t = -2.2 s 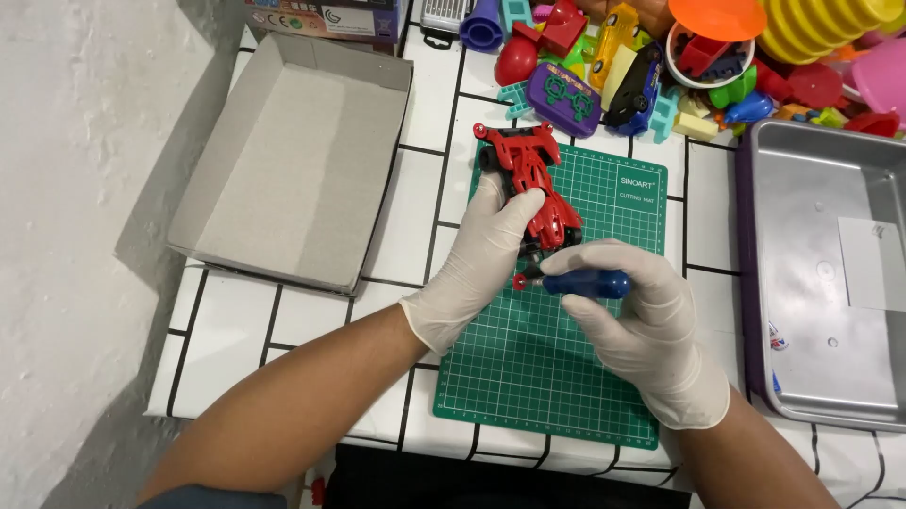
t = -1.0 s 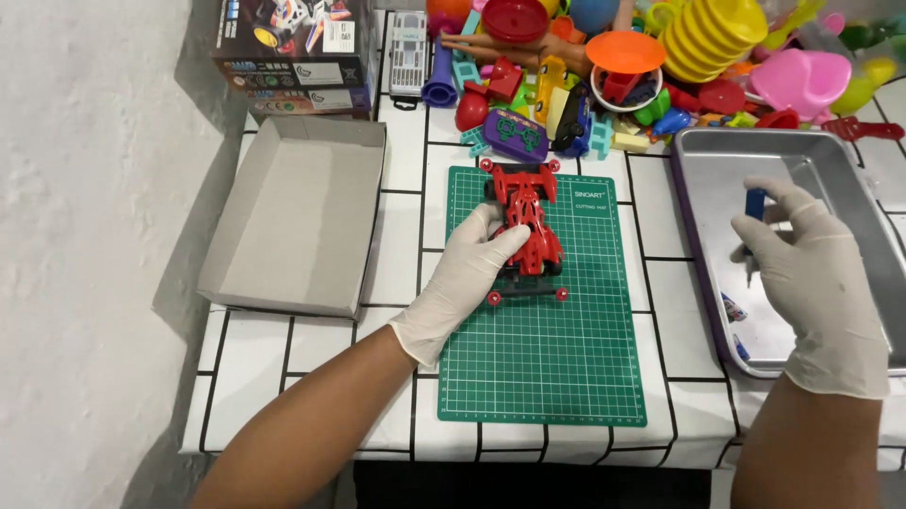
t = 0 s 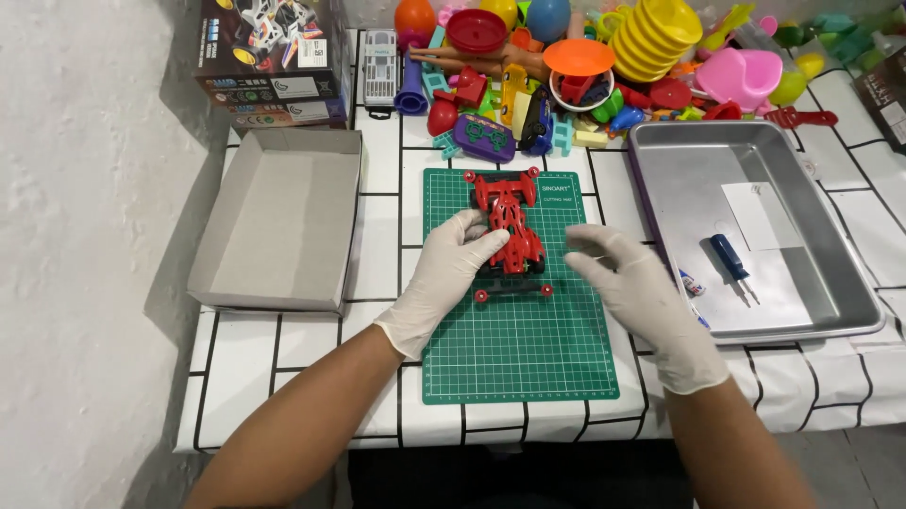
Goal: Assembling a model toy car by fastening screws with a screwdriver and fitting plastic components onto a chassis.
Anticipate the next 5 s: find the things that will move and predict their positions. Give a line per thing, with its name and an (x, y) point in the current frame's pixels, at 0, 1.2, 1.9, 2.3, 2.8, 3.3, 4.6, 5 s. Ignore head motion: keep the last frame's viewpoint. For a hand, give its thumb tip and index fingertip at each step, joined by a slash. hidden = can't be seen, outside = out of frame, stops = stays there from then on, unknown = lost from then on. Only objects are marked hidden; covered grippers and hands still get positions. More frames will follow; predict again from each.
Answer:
red toy car: (507, 230) (504, 255) (505, 257) (514, 256) stops
sticker sheet: (759, 215) (759, 215) (759, 215) (756, 215) (756, 213) (762, 214) (598, 232) (566, 250)
left hand: (513, 230)/(500, 210) (503, 261)/(487, 246) (495, 230)/(493, 216) (539, 240)/(535, 220) (729, 233)/(724, 200) (751, 189)/(735, 169) (548, 200)/(539, 174) (468, 260)/(460, 242)
right hand: (563, 260)/(565, 235) (534, 271)/(530, 252) (747, 228)/(762, 178) (753, 241)/(757, 178) (749, 248)/(753, 185) (736, 241)/(753, 180) (615, 242)/(622, 238) (586, 272)/(608, 247)

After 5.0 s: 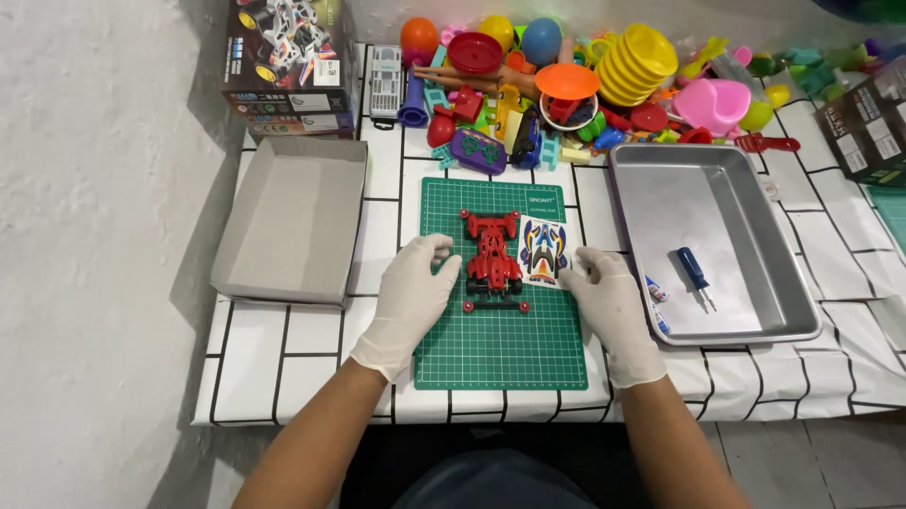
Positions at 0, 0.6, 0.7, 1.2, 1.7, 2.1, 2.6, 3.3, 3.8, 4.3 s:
red toy car: (493, 257) (492, 259) (491, 259) (414, 207) (294, 225) (295, 227) (290, 209) stops
sticker sheet: (545, 252) (531, 246) (531, 246) (531, 246) (531, 246) (531, 246) (531, 246) (542, 251) (548, 254) (503, 223)
left hand: (457, 257)/(451, 242) (479, 266)/(473, 259) (482, 271)/(474, 260) (417, 236)/(402, 204) (284, 235)/(282, 221) (284, 240)/(285, 228) (411, 226)/(411, 197) (524, 289)/(536, 209) (524, 290)/(545, 206) (478, 217)/(478, 191)
right hand: (563, 273)/(584, 251) (500, 289)/(509, 262) (495, 297)/(505, 262) (436, 257)/(438, 209) (316, 242)/(313, 226) (316, 254)/(312, 235) (482, 206)/(478, 175) (539, 293)/(548, 216) (568, 237)/(572, 210) (537, 213)/(541, 187)

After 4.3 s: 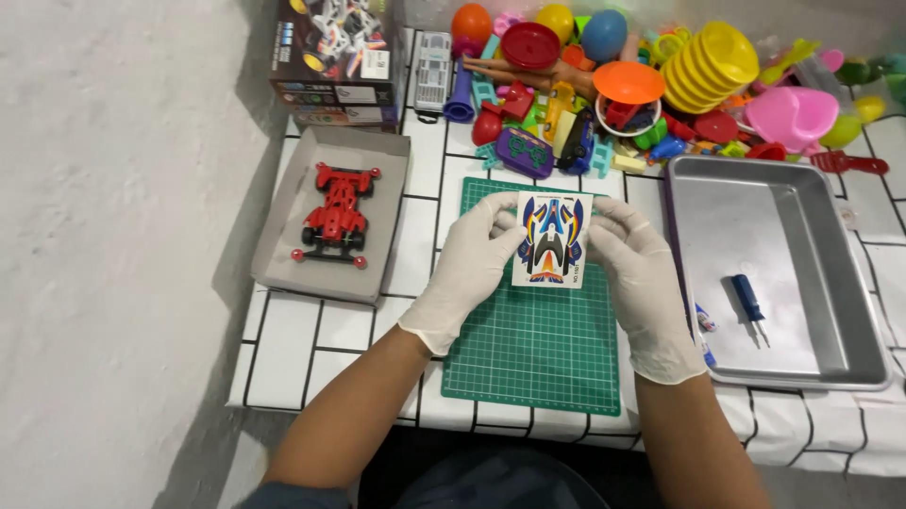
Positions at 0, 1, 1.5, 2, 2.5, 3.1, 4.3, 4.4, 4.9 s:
sticker sheet: (551, 240) (358, 208) (363, 213) outside stops
gray cardboard box tray: (334, 213) (334, 213) (334, 213) (345, 220) (458, 247) (738, 180) outside outside hidden
left hand: (523, 231)/(525, 202) (338, 188)/(342, 180) (306, 185)/(285, 170) (302, 215)/(295, 199) (406, 225)/(399, 216) (637, 195)/(590, 178) outside outside outside
right hand: (587, 232)/(594, 202) (379, 231)/(387, 210) (389, 224)/(412, 199) (371, 228)/(396, 212) (502, 243)/(505, 220) (741, 206)/(725, 182) outside outside unknown

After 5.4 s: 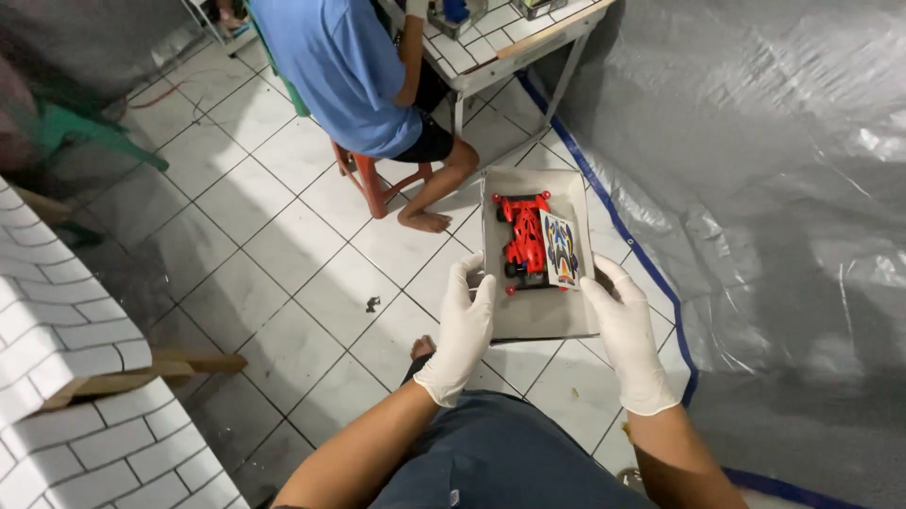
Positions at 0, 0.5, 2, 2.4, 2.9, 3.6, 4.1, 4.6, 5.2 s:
gray cardboard box tray: (538, 254) (547, 93) outside outside outside outside outside hidden hidden
left hand: (489, 278)/(483, 257) (502, 133)/(495, 115) outside outside outside outside outside (487, 296)/(467, 297) outside
right hand: (580, 279)/(590, 255) (589, 130)/(593, 112) outside outside outside outside outside (456, 212)/(431, 214) outside

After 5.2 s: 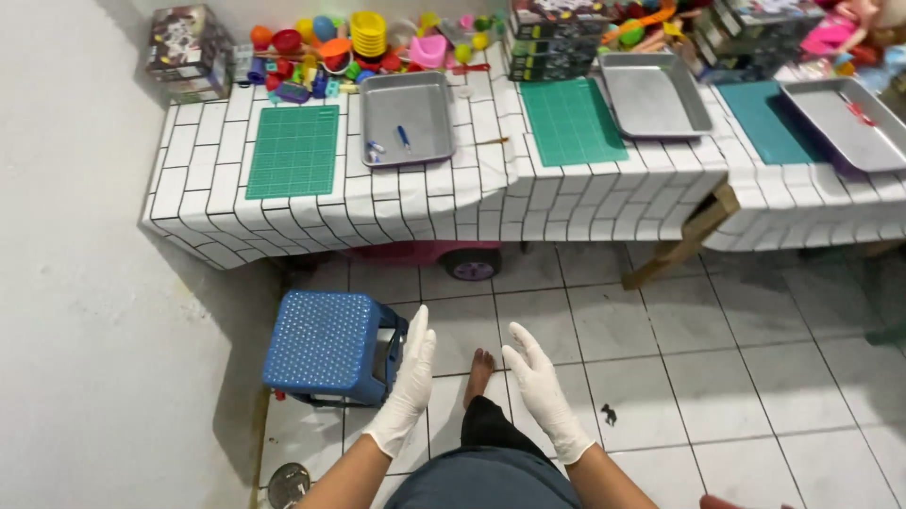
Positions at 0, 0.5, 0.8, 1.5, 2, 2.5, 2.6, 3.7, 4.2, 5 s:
black printed kit box lid: (181, 42) (181, 42) (181, 42) (181, 42) (181, 42) (181, 42) (181, 42) (181, 42) (181, 42) (202, 36)
left hand: (430, 333)/(422, 309) (393, 227)/(387, 224) (378, 209)/(371, 200) (288, 151)/(274, 144) (269, 142)/(265, 122) (271, 146)/(276, 131) (271, 146)/(276, 132) (291, 163)/(285, 141) (289, 163)/(284, 143) (171, 57)/(169, 61)
right hand: (506, 349)/(512, 324) (455, 250)/(462, 229) (434, 222)/(439, 206) (333, 153)/(344, 140) (317, 162)/(323, 133) (315, 164)/(318, 137) (313, 160)/(317, 136) (326, 163)/(327, 145) (326, 165)/(326, 147) (217, 62)/(237, 55)

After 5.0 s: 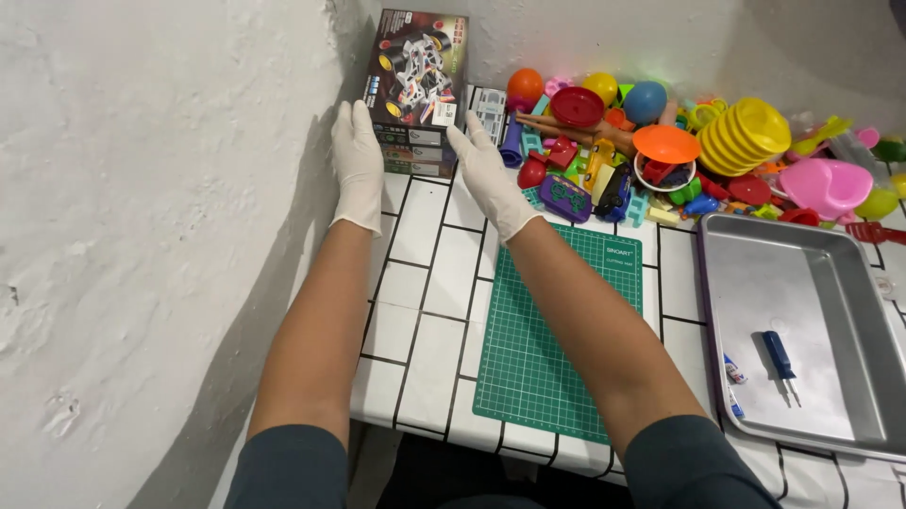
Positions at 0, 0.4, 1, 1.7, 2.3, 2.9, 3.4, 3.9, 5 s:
black printed kit box lid: (416, 71) (416, 76) (418, 254) (439, 276) (432, 263) (349, 241) (342, 231) (401, 253) (408, 264)
gray kit box base with car parts: hidden hidden (424, 347) (432, 359) (436, 356) (439, 288) (503, 286) (691, 286) (781, 303)
left hand: (358, 100)/(344, 99) (372, 119)/(358, 103) (406, 285)/(397, 261) (424, 283)/(399, 269) (396, 287)/(366, 259) (345, 320)/(293, 264) (279, 317)/(239, 281) (355, 321)/(348, 284) (376, 304)/(363, 271)
right hand: (448, 127)/(468, 111) (455, 131)/(462, 117) (473, 348)/(491, 276) (480, 334)/(504, 299) (471, 299)/(464, 260) (474, 295)/(503, 284) (556, 280)/(552, 281) (779, 302)/(769, 273) (803, 300)/(838, 281)

